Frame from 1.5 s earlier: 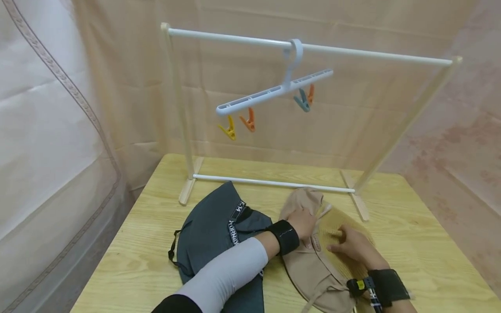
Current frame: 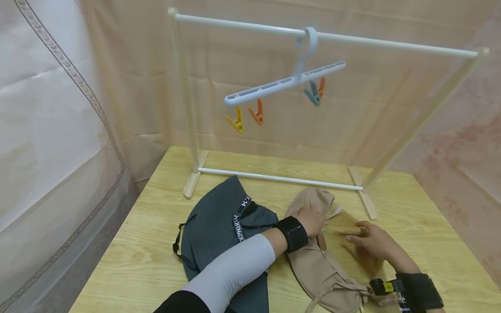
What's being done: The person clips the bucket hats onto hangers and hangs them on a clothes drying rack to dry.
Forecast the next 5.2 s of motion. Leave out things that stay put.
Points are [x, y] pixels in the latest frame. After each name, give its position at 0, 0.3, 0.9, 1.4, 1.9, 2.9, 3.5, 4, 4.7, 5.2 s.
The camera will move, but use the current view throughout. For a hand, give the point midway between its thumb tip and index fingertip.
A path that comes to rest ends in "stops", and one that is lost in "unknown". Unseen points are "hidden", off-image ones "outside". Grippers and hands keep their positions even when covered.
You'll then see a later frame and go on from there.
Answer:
right hand: [351, 230] [361, 226] [354, 218] [344, 224] [349, 223] [381, 238] [378, 254] [378, 249] [379, 246] [377, 244]

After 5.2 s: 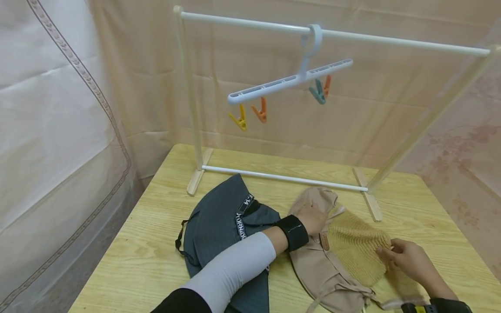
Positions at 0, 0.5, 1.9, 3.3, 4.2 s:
left hand: [322, 232] [324, 225] [324, 220] [324, 219] unknown
right hand: [381, 247] [379, 244] [370, 226] [361, 221] [362, 224]

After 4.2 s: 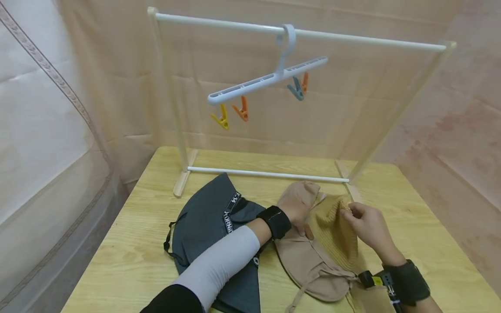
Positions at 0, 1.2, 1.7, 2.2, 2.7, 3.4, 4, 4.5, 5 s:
beige bucket hat with woven crown: [318, 238] [318, 236] [318, 235] [319, 236] [320, 232] [318, 230] [319, 226] [320, 224] [321, 220]
right hand: [345, 213] [347, 210] [345, 209] [347, 209] [348, 211] [350, 213] [345, 201] [344, 194] [345, 187]

